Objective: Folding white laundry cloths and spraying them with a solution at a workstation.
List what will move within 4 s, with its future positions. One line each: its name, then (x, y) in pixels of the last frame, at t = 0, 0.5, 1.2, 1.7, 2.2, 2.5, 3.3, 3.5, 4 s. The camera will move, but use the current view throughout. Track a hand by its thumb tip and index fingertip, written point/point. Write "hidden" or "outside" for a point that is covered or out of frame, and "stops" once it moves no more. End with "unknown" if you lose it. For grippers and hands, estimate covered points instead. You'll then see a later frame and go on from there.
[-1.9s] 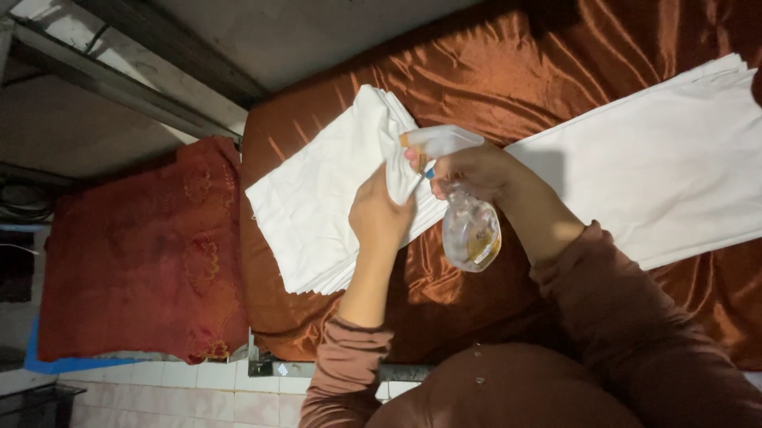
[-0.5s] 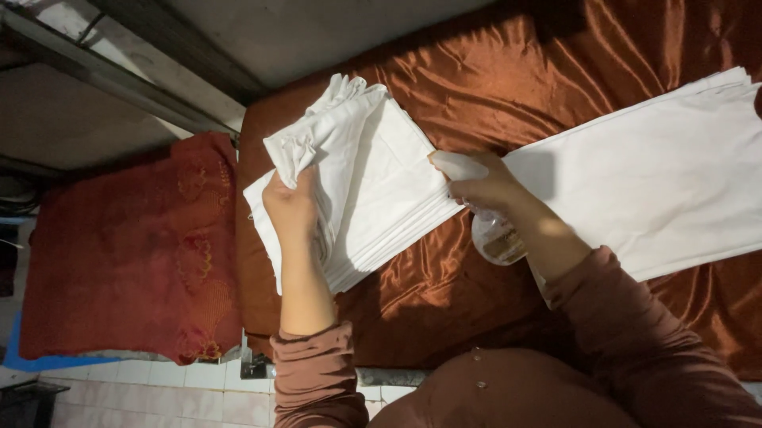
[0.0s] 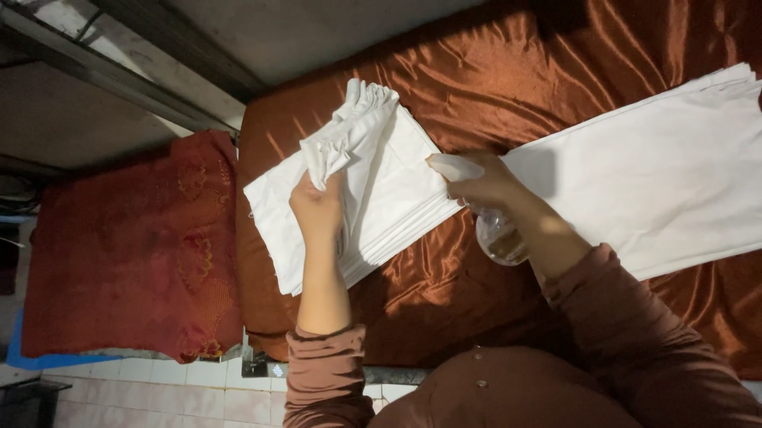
clear spray bottle: (491, 214) (472, 219) (492, 255) (513, 250) (495, 246) (444, 277) (453, 284) (491, 254) (490, 255)
bunch of folded white cloths: (327, 172) (341, 185) (296, 154) (355, 185) (296, 153) (291, 151) (320, 158) (350, 176) (351, 183)
left hand: (337, 172)/(335, 162) (380, 193)/(360, 184) (282, 159)/(272, 146) (427, 209)/(409, 163) (288, 169)/(279, 160) (276, 161)/(264, 151) (326, 160)/(314, 152) (396, 180)/(376, 167) (415, 207)/(403, 166)
right hand: (452, 193)/(447, 170) (445, 204)/(423, 165) (456, 245)/(443, 212) (494, 233)/(481, 206) (463, 230)/(450, 197) (399, 259)/(380, 231) (470, 272)/(426, 270) (475, 258)/(472, 246) (477, 226)/(450, 195)

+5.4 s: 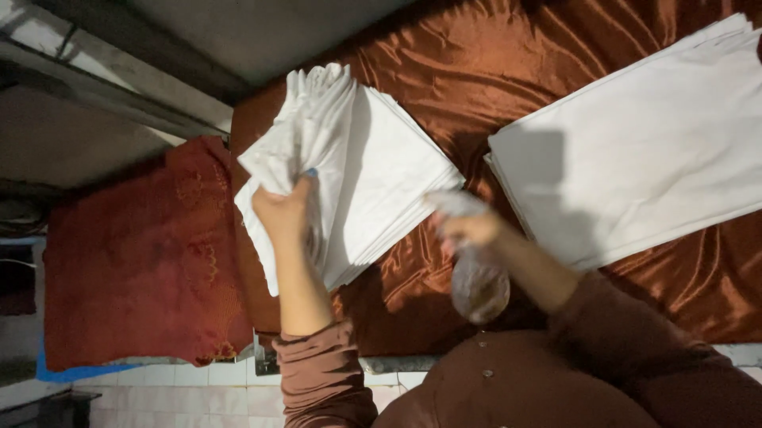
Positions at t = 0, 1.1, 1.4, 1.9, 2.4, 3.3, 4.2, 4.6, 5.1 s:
clear spray bottle: (475, 259) (447, 239) (448, 221) (469, 279) (432, 252) (432, 252) (432, 252) (432, 252) (445, 271)
bunch of folded white cloths: (304, 160) (290, 153) (291, 151) (296, 160) (326, 198) (603, 124) (580, 109) (602, 158) (580, 168)
bunch of folded white cloths: hidden hidden hidden hidden hidden (336, 171) (336, 171) (336, 171) (363, 177)
left hand: (309, 175)/(295, 166) (285, 163)/(267, 153) (286, 168)/(264, 157) (302, 172)/(281, 162) (431, 217)/(406, 173) (464, 225)/(479, 214) (527, 182)/(484, 162) (434, 201)/(408, 166) (323, 255)/(336, 253)
right hand: (442, 232)/(430, 202) (426, 235)/(401, 196) (439, 212)/(413, 172) (433, 255)/(410, 228) (410, 116)/(398, 145) (748, 89)/(740, 54) (691, 75)/(721, 41) (688, 89)/(693, 62) (445, 240)/(448, 231)

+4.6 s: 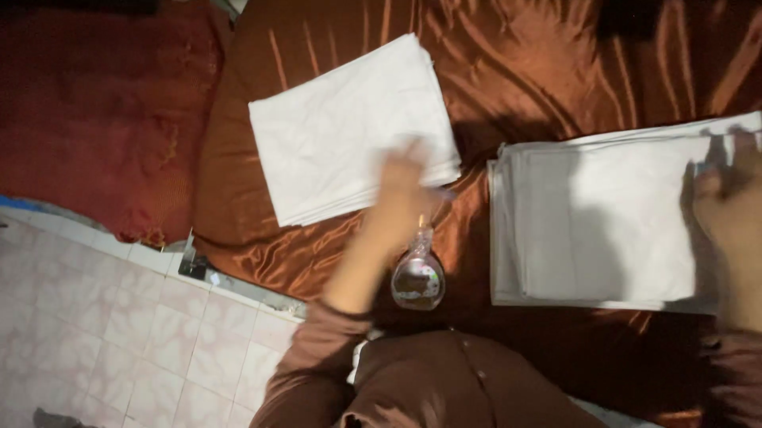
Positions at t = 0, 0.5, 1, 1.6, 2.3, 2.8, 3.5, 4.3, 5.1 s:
clear spray bottle: (419, 264) (424, 271) (436, 305) (463, 258) (422, 294) (464, 287) (459, 311) (401, 316) (418, 297)
bunch of folded white cloths: (625, 220) (603, 246) stops
bunch of folded white cloths: (351, 128) (367, 136) (386, 154) (386, 154) (375, 131) (392, 151) (393, 159) (394, 144) (402, 141)
left hand: (441, 197)/(428, 151) (296, 204)/(309, 204) (322, 243)/(301, 218) (363, 253)/(369, 244) (301, 108)/(308, 101) (364, 249)/(369, 239) (348, 243)/(357, 230) (306, 155)/(311, 149) (314, 163)/(321, 144)
right hand: (717, 177)/(735, 153) (427, 231)/(431, 221) (436, 249)/(429, 221) (479, 194)/(476, 183) (422, 233)/(407, 206) (486, 228)/(486, 199) (462, 242)/(459, 209) (389, 273)/(383, 239) (398, 274)/(395, 232)

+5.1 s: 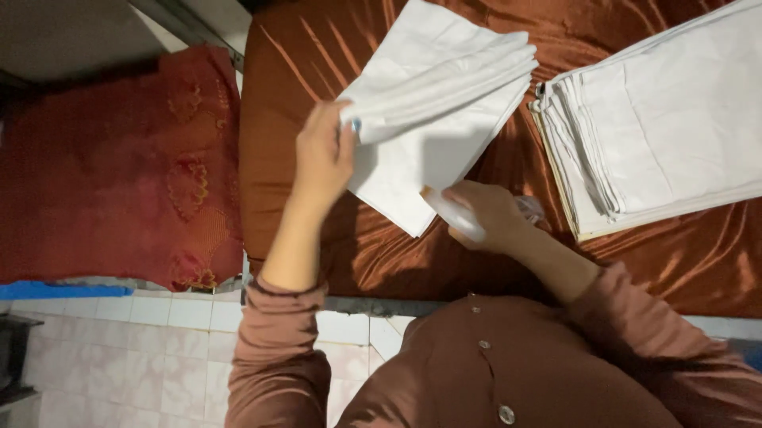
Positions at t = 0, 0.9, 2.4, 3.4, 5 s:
clear spray bottle: (482, 216) (538, 193) (555, 189) (490, 233) (490, 178)
bunch of folded white cloths: (429, 89) (429, 109) (422, 116) (417, 86) (385, 85)
left hand: (352, 127)/(354, 108) (414, 226)/(419, 197) (399, 211)/(409, 194) (338, 112)/(341, 86) (332, 153)/(333, 128)
right hand: (452, 229)/(439, 188) (512, 186)/(506, 139) (535, 163)/(534, 143) (466, 221)/(460, 215) (435, 42)/(428, 42)

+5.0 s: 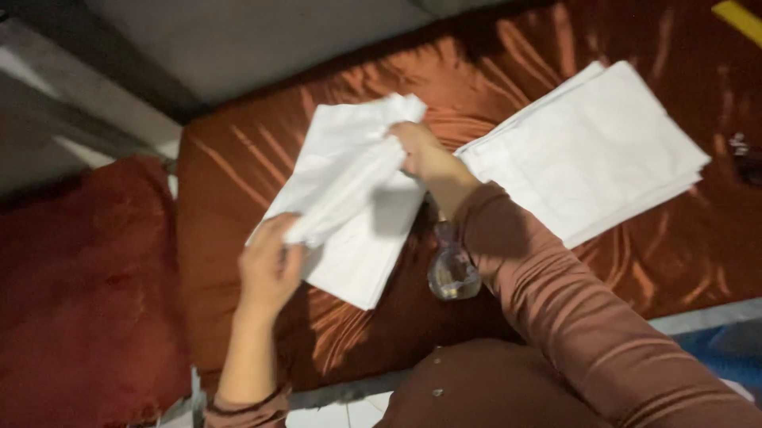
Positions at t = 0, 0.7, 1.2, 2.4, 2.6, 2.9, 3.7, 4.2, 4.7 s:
clear spray bottle: (450, 257) (450, 257) (450, 257) (487, 252) (502, 248) (513, 268) (532, 232) (568, 242) (527, 258)
bunch of folded white cloths: (345, 172) (623, 146) (655, 118) (606, 160) stops
stack of folded white cloths: (357, 250) (357, 250) (357, 250) (357, 250) (357, 250) (357, 250) (400, 189) (419, 188) (422, 189)
left hand: (298, 238)/(298, 215) (557, 244)/(563, 238) (613, 182)/(619, 135) (413, 358)/(413, 353) (419, 311)/(410, 289) (428, 288)/(415, 266) (362, 221)/(368, 209) (350, 228)/(347, 220) (350, 219)/(333, 221)
right hand: (388, 129)/(382, 128) (713, 148)/(696, 137) (664, 98)/(668, 64) (484, 221)/(490, 206) (496, 218)/(493, 207) (481, 246)/(464, 226) (510, 224)/(483, 193) (550, 233)/(525, 197) (511, 252)/(484, 220)

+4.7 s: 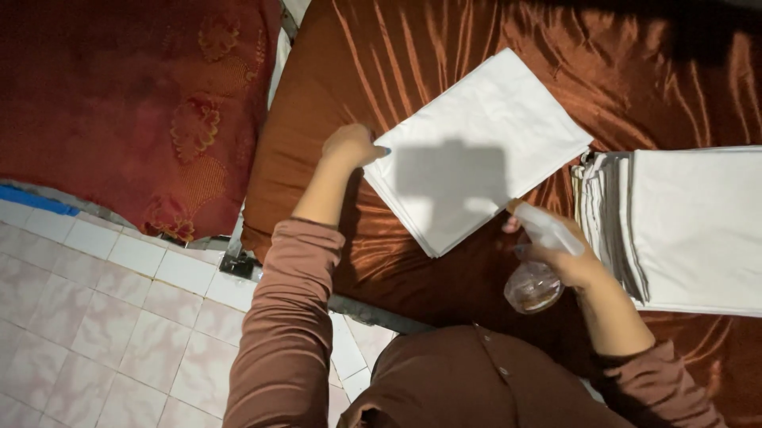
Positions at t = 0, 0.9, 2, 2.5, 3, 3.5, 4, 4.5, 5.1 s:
clear spray bottle: (538, 262) (585, 281) (538, 277) (569, 254) (544, 265) (535, 298) (530, 306) (523, 307) (522, 260)
stack of folded white cloths: (476, 150) (462, 178) (476, 158) (477, 166) (471, 157) (483, 163) (482, 159) (477, 158) (470, 167)
left hand: (387, 149)/(369, 143) (394, 178)/(392, 184) (414, 223)/(375, 189) (425, 157)/(433, 146) (429, 69)/(438, 55) (425, 222)/(431, 223) (423, 246)/(421, 228) (410, 210)/(411, 204) (375, 126)/(383, 128)
right hand: (528, 250)/(518, 208) (570, 268)/(564, 220) (518, 241)/(510, 204) (552, 249)/(545, 196) (528, 234)/(509, 204) (505, 274)/(501, 232) (502, 283)/(495, 244) (493, 283)/(487, 244) (500, 230)/(499, 195)

